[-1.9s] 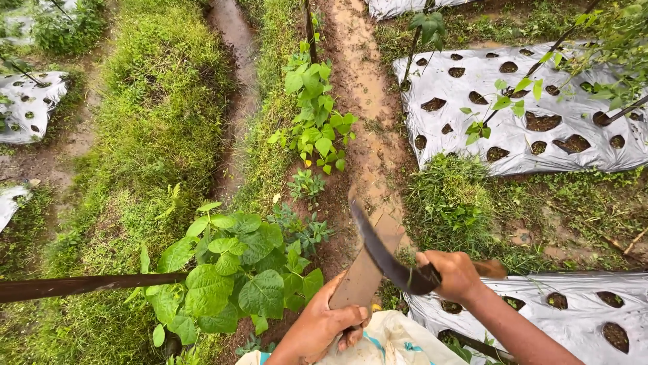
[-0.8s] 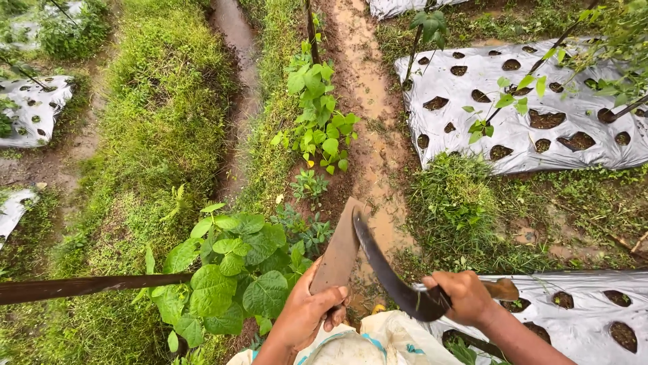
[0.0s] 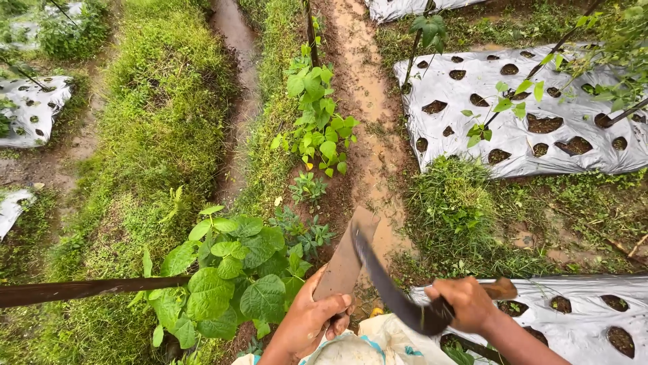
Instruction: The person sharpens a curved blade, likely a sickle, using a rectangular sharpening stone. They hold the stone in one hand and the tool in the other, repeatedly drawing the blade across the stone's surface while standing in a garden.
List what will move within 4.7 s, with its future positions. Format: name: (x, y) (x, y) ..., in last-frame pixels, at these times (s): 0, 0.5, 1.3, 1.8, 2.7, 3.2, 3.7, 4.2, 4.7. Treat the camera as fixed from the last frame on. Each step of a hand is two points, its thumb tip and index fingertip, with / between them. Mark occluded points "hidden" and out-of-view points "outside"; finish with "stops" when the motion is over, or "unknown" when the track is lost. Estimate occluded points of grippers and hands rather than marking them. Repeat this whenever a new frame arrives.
curved sickle with wooden handle: (413, 314) (413, 309) (409, 297) (404, 282) (370, 268) (390, 282) (413, 306) (416, 314) (414, 316)
rectangular brown sharpening stone: (344, 260) (346, 261) (353, 269) (355, 267) (364, 264) (359, 268) (346, 264) (341, 254) (339, 254)
left hand: (345, 301)/(344, 267) (346, 302)/(347, 267) (352, 307)/(356, 272) (354, 307)/(354, 271) (368, 312)/(373, 288) (360, 309)/(361, 274) (345, 304)/(351, 271) (342, 298)/(344, 264) (344, 297)/(339, 262)
right hand: (427, 295)/(436, 302) (425, 288)/(435, 299) (421, 285)/(429, 289) (427, 274)/(424, 275) (397, 265)/(402, 266) (406, 271)/(412, 276) (427, 284)/(436, 293) (429, 291)/(441, 303) (429, 292)/(441, 308)

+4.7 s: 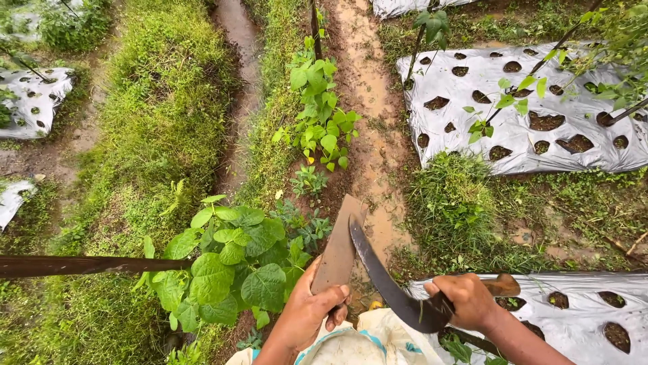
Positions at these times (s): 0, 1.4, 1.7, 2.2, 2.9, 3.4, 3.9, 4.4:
curved sickle with wooden handle: (413, 311) (408, 321) (396, 289) (380, 268) (420, 217) (436, 226) (412, 242) (458, 241)
rectangular brown sharpening stone: (338, 248) (356, 258) (365, 260) (373, 258) (364, 256) (378, 255) (381, 263) (368, 248)
left hand: (343, 292)/(338, 257) (354, 301)/(358, 271) (365, 307)/(365, 265) (374, 309)/(382, 282) (366, 296)/(366, 273) (382, 295)/(382, 275) (388, 295)/(387, 273) (375, 287)/(373, 261)
right hand: (428, 287)/(440, 303) (422, 286)/(428, 296) (412, 274)/(420, 276) (402, 260)/(408, 265) (436, 249)/(444, 231) (442, 253)/(440, 262) (418, 270)/(416, 279) (461, 270)/(457, 277)

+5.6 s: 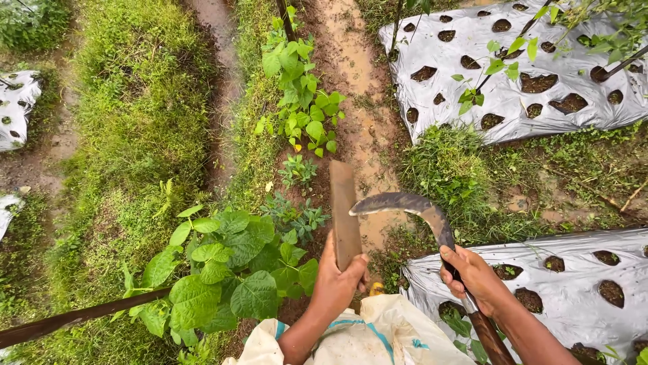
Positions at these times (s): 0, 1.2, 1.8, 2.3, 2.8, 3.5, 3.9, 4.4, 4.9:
curved sickle with wooden handle: (436, 220) (417, 217) (411, 190) (413, 174) (438, 156) (415, 100) (400, 67) (378, 23) (342, 1)
rectangular brown sharpening stone: (345, 218) (364, 219) (386, 199) (388, 171) (374, 141) (347, 84) (342, 56) (317, 10) outside
left hand: (364, 259)/(349, 224) (378, 264)/(371, 229) (393, 241)/(392, 225) (396, 209)/(393, 184) (383, 173)/(378, 148) (360, 108)/(354, 91) (355, 78)/(346, 66) (338, 28)/(329, 19) (318, 1)/outside
right hand: (443, 249)/(444, 261) (424, 245)/(422, 258) (419, 219)/(415, 230) (422, 198)/(418, 211) (444, 182)/(445, 194) (422, 121)/(424, 132) (407, 85)/(411, 99) (389, 37)/(394, 47) (354, 11)/(359, 22)

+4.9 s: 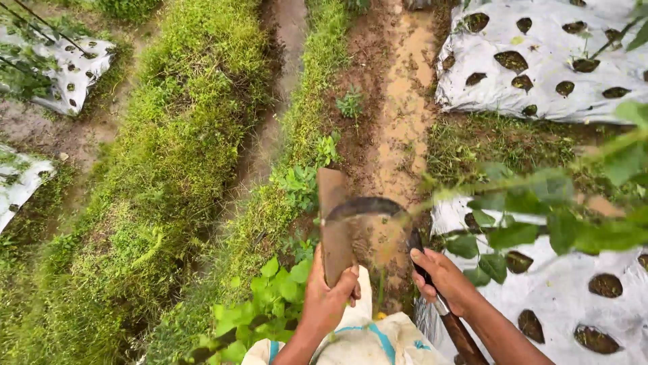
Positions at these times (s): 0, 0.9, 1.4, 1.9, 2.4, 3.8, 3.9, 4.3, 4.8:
curved sickle with wooden handle: (407, 223) (353, 158) (372, 106) (433, 68) (468, 33) outside outside outside outside
rectangular brown sharpening stone: (335, 228) (328, 174) (354, 112) (359, 51) (388, 7) outside outside outside outside
left hand: (355, 271)/(344, 246) (342, 211)/(333, 182) (364, 144)/(355, 117) (369, 86)/(364, 65) (394, 41)/(395, 25) outside outside outside outside
right hand: (414, 253)/(415, 265) (364, 182)/(368, 197) (381, 126)/(382, 143) (433, 93)/(433, 107) (464, 60)/(461, 77) outside/(450, 2) outside/(453, 8) outside/(464, 1) outside/(465, 0)

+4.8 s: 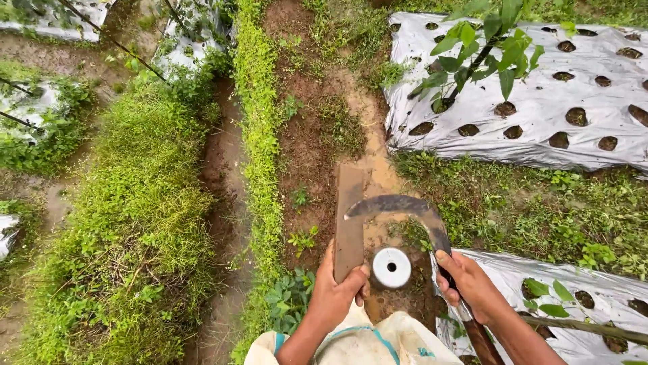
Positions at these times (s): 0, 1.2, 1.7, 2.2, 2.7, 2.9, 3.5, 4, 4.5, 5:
curved sickle with wooden handle: (433, 223) (416, 171) (437, 174) (444, 158) (434, 158) (422, 167) (400, 165) (427, 157) (461, 173) (493, 202)
rectangular brown sharpening stone: (349, 225) (341, 178) (373, 180) (376, 152) (381, 150) (377, 154) (380, 162) (406, 147) (420, 152) (431, 162)
left hand: (364, 270)/(360, 248) (355, 221)/(346, 188) (385, 219)/(383, 197) (384, 190)/(379, 161) (390, 184)/(381, 157) (389, 184)/(384, 166) (388, 195)/(387, 177) (409, 179)/(409, 162) (417, 185)/(420, 167) (421, 195)/(429, 173)
right hand: (439, 255)/(442, 271) (421, 203)/(422, 217) (439, 205)/(437, 216) (445, 185)/(442, 197) (438, 184)/(439, 198) (430, 189)/(427, 204) (411, 186)/(412, 197) (433, 177)/(433, 194) (459, 198)/(456, 213) (481, 226)/(473, 239)

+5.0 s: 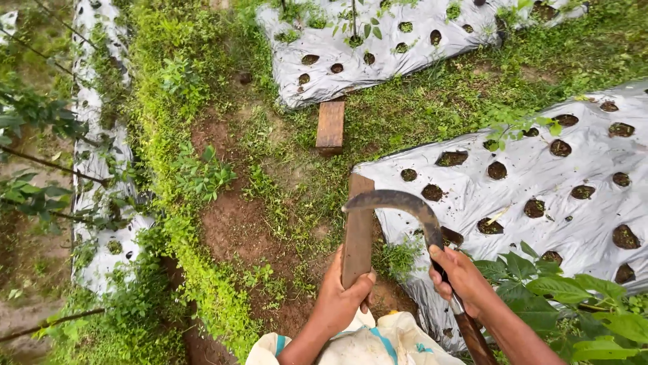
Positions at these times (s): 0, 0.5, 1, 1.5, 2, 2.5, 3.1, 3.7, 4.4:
curved sickle with wooden handle: (428, 219) (446, 207) (444, 204) (445, 201) (428, 205) (407, 204) (397, 193) (427, 204) (449, 208)
rectangular brown sharpening stone: (358, 232) (361, 206) (349, 199) (356, 203) (358, 203) (364, 206) (371, 212) (363, 206) (356, 204)
left hand: (370, 278)/(362, 242) (365, 249)/(360, 213) (352, 243)/(350, 210) (357, 248)/(354, 206) (360, 249)/(356, 205) (366, 252)/(364, 213) (370, 260)/(369, 220) (365, 252)/(364, 213) (359, 250)/(355, 208)
right hand: (432, 250)/(433, 264) (441, 238)/(439, 249) (436, 235)/(432, 247) (437, 231)/(432, 243) (424, 234)/(421, 245) (409, 232)/(405, 244) (395, 219)/(392, 231) (423, 234)/(423, 247) (443, 236)/(439, 249)

